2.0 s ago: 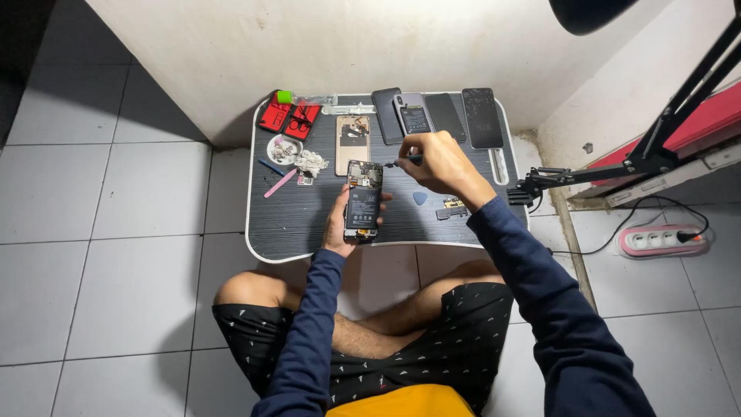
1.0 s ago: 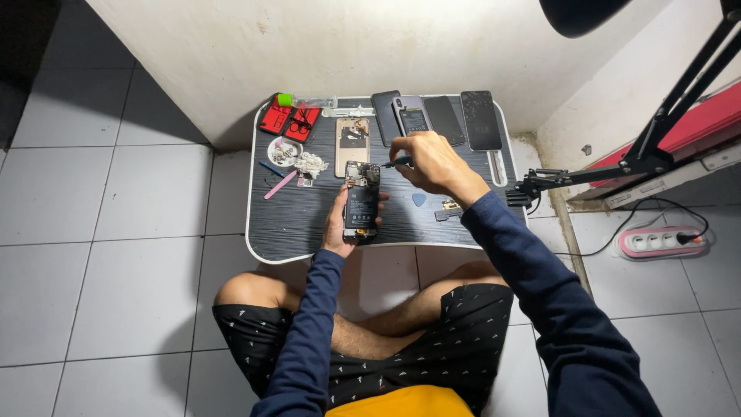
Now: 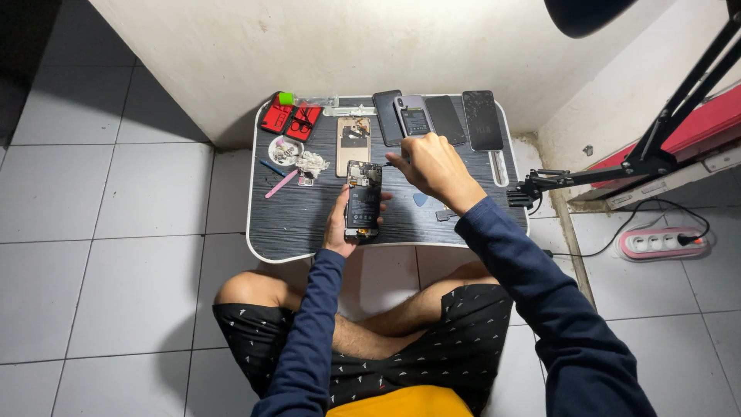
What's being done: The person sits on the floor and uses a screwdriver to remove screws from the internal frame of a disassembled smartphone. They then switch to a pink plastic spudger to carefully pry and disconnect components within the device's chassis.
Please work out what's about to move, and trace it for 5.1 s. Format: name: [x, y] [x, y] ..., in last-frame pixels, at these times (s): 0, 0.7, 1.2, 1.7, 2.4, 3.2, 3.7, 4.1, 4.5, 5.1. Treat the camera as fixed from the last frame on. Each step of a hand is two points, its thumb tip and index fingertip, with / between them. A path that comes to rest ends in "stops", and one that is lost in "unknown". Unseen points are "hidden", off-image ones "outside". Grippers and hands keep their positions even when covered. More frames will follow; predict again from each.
opened smartphone with exposed battery and circuit board: [364, 203] [363, 203] [362, 203] [363, 201] [323, 179] [334, 169] [327, 174] [330, 175] [328, 173] [342, 177]
teal-handled screwdriver: [403, 161] [402, 160] [398, 165] [415, 175] [378, 156] [380, 155] [390, 162] [398, 170] [397, 162] [405, 166]
left hand: [348, 187]/[372, 181] [347, 188]/[372, 181] [347, 188]/[371, 182] [349, 187]/[367, 183] [311, 164]/[328, 160] [325, 152]/[344, 159] [312, 158]/[335, 156] [312, 159]/[333, 156] [310, 157]/[331, 149] [321, 164]/[359, 162]
right hand: [393, 160]/[407, 162] [396, 164]/[405, 154] [397, 167]/[406, 163] [414, 179]/[418, 176] [373, 173]/[377, 167] [374, 176]/[378, 171] [382, 176]/[387, 172] [385, 180]/[390, 177] [382, 170]/[381, 170] [392, 177]/[390, 174]

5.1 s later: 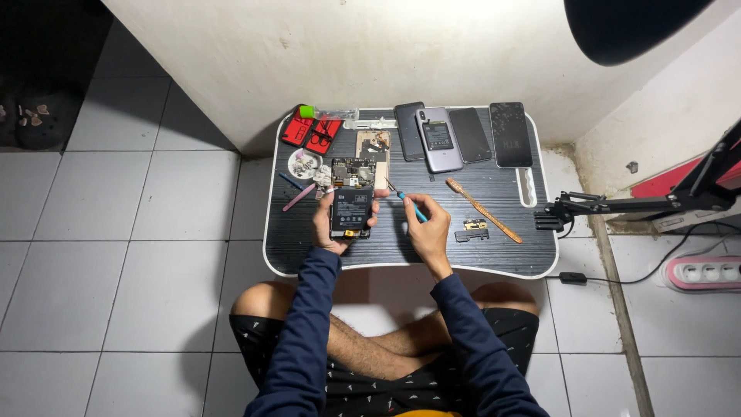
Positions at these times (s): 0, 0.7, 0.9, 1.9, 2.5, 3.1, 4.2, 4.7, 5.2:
opened smartphone with exposed battery and circuit board: [352, 199] [364, 215] [368, 221] [365, 220] [363, 221] [365, 222] [384, 224] [382, 226] [357, 225]
teal-handled screwdriver: [409, 202] [405, 206] [406, 212] [385, 213] stops
left hand: [331, 186]/[370, 183] [344, 207]/[386, 209] [351, 211]/[386, 212] [347, 209]/[382, 211] [356, 212]/[364, 208] [355, 211]/[359, 213] [385, 248]/[374, 213] [383, 240]/[373, 216] [335, 212]/[367, 207]
right hand: [405, 199]/[404, 196] [409, 210]/[412, 206] [412, 212]/[416, 209] [407, 215]/[418, 198] [368, 206]/[370, 180] [370, 207]/[368, 180] [377, 210]/[367, 173] [374, 220]/[367, 179] [376, 219]/[389, 194]

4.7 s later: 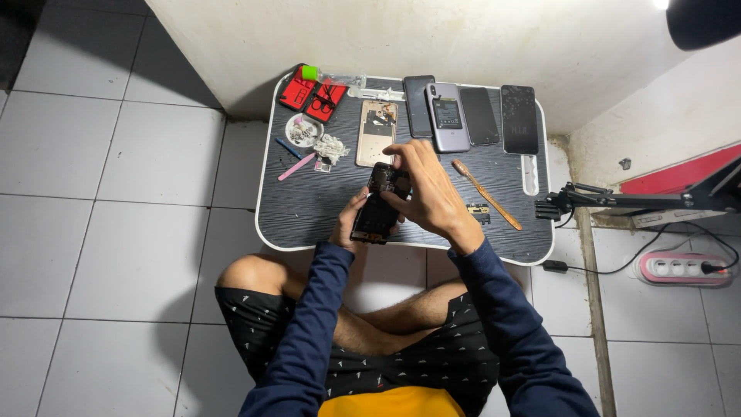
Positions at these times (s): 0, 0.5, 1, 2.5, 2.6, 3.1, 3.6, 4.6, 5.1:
opened smartphone with exposed battery and circuit board: [380, 204] [363, 202] [361, 205] [366, 209] [367, 209] stops
left hand: [381, 219]/[371, 193] [340, 186]/[374, 184] [342, 190]/[368, 194] [347, 195]/[375, 195] [347, 195]/[378, 194] [349, 193]/[386, 194] [354, 201]/[380, 198] stops
right hand: [385, 198]/[384, 153] [388, 197]/[405, 172] [390, 202]/[390, 189] [385, 188]/[396, 175] [385, 188]/[396, 176] [385, 191]/[395, 178] [382, 194]/[388, 179] stops

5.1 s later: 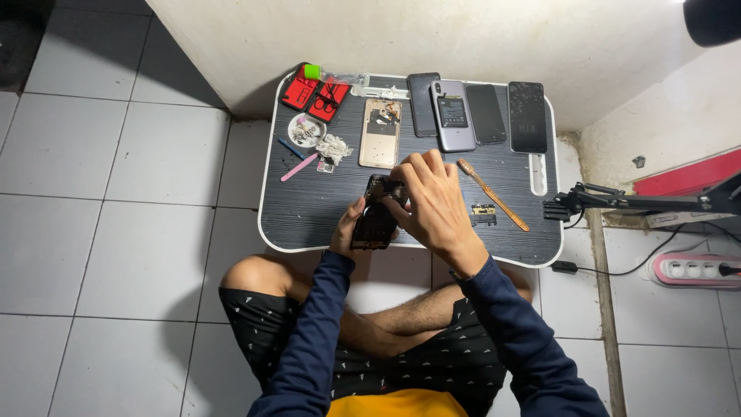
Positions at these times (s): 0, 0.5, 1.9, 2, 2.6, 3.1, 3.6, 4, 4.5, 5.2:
opened smartphone with exposed battery and circuit board: [377, 213] [378, 210] [380, 210] [380, 210] [382, 211] [382, 210] [383, 212] [383, 211] [383, 207] [402, 215]
left hand: [360, 204]/[379, 198] [362, 211]/[368, 196] [367, 199]/[392, 200] [367, 195]/[393, 199] [367, 195]/[396, 204] [369, 196]/[396, 206] [372, 197]/[399, 207] [371, 192]/[399, 204] [359, 195]/[374, 191] [374, 209]/[381, 198]
right hand: [387, 202]/[394, 181] [386, 203]/[395, 178] [382, 196]/[384, 176] [381, 195]/[379, 174] [386, 197]/[385, 176] [388, 196]/[388, 174] [394, 200]/[395, 178] [397, 187]/[389, 176] [401, 209]/[417, 178] [418, 221]/[437, 194]

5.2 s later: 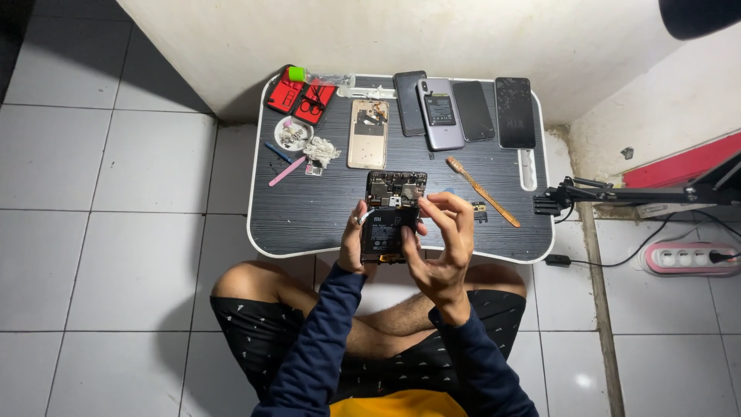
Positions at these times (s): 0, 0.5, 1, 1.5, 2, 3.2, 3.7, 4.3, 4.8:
opened smartphone with exposed battery and circuit board: [391, 217] [402, 221] [402, 222] [407, 222] [407, 220] [379, 184] [384, 193] [401, 207] [406, 209]
left hand: [362, 212]/[369, 201] [376, 205]/[378, 224] [367, 205]/[375, 218] [383, 207]/[390, 220] [386, 210]/[390, 215] [354, 172]/[391, 166] [359, 179]/[407, 177] [378, 202]/[400, 212] [390, 204]/[412, 225]
right hand: [404, 224]/[421, 196] [417, 232]/[416, 220] [423, 232]/[422, 218] [420, 235]/[424, 222] [424, 231]/[427, 216] [405, 230]/[405, 227] [446, 196]/[448, 190] [393, 211]/[402, 196] [398, 217]/[400, 201]

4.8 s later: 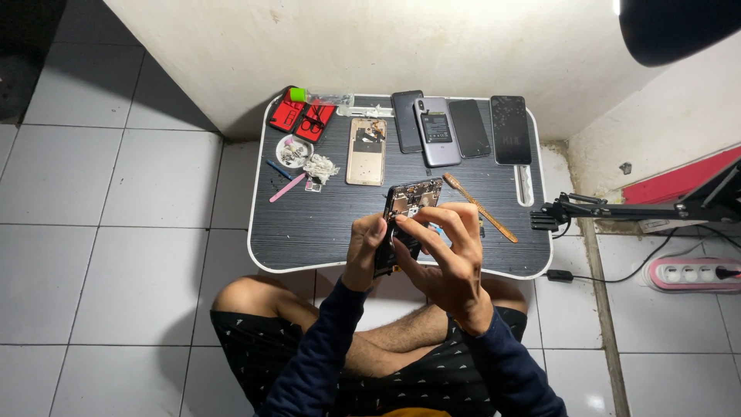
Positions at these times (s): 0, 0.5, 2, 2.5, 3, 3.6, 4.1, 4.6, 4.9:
opened smartphone with exposed battery and circuit board: [403, 226] [404, 227] [413, 242] [414, 241] [416, 243] [415, 245] [417, 244] [411, 237] [403, 235]
left hand: [388, 221]/[409, 242] [401, 226]/[427, 243] [408, 226]/[421, 270] [413, 228]/[431, 268] [415, 227]/[430, 266] [413, 225]/[410, 279] [414, 226]/[412, 277] [404, 217]/[423, 267] [362, 238]/[385, 227]
right hand: [395, 233]/[396, 218] [394, 237]/[402, 220] [410, 224]/[424, 196] [415, 220]/[430, 196] [417, 217]/[430, 194] [418, 222]/[428, 197] [415, 218]/[429, 196] [417, 211]/[424, 188] [437, 232]/[452, 208]

